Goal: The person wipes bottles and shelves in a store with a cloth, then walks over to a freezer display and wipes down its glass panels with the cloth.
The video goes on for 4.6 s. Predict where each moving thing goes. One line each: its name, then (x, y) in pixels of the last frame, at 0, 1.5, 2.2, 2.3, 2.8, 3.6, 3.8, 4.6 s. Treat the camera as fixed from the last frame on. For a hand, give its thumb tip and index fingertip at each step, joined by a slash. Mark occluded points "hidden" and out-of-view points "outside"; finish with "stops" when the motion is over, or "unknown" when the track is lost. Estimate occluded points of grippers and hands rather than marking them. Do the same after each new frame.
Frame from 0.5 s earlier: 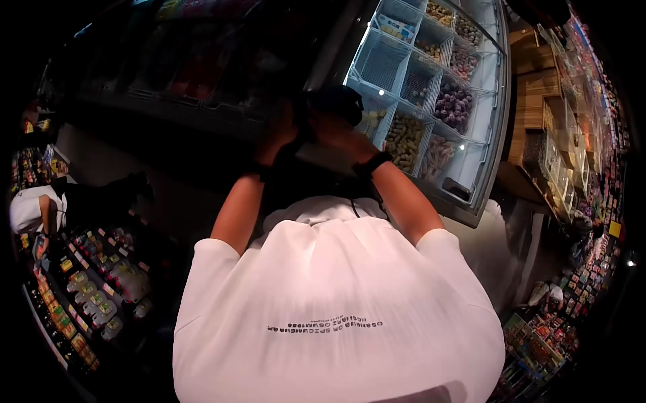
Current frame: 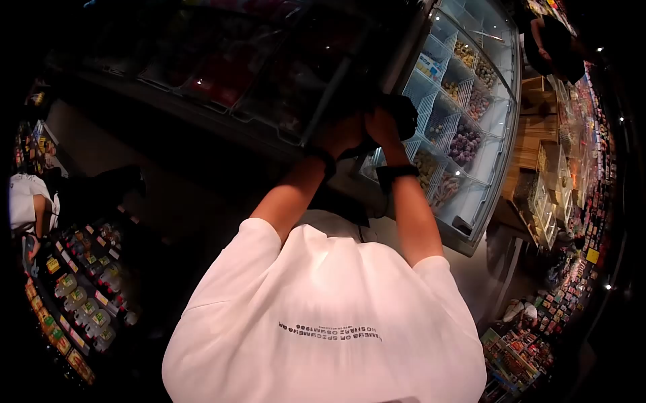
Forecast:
dark blue cloth: (396, 117) (257, 131) (201, 79) (214, 77) (211, 52) (216, 17) (195, 17) (314, 43)
left hand: (361, 124)/(361, 117) (252, 118)/(256, 110) (180, 95)/(181, 89) (189, 102)/(191, 94) (189, 60)/(191, 50) (203, 30)/(204, 19) (164, 40)/(165, 28) (305, 35)/(309, 27)
right hand: (363, 111)/(366, 95) (263, 135)/(259, 117) (202, 100)/(200, 87) (210, 102)/(209, 91) (217, 72)/(214, 60) (223, 18)/(223, 10) (184, 15)/(190, 9) (289, 61)/(304, 51)

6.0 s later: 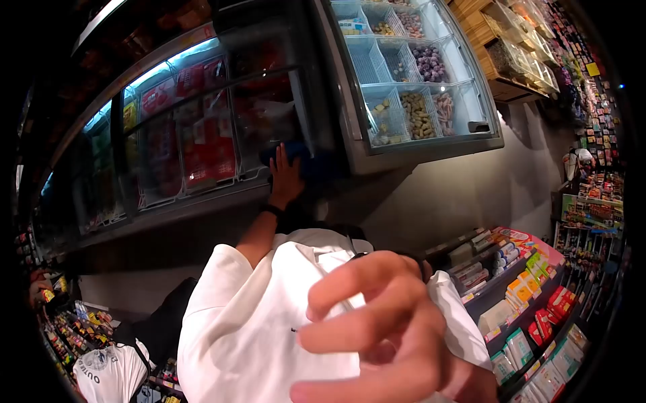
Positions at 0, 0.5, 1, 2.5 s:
dark blue cloth: (302, 161) (238, 151) (220, 176) (209, 172)
left hand: (300, 174)/(293, 152) (230, 164)/(199, 166) (220, 182)/(200, 174) (203, 179)/(205, 170)
right hand: (316, 383)/outside (290, 180)/(273, 162) (226, 192)/(219, 184) (237, 175)/(223, 163)

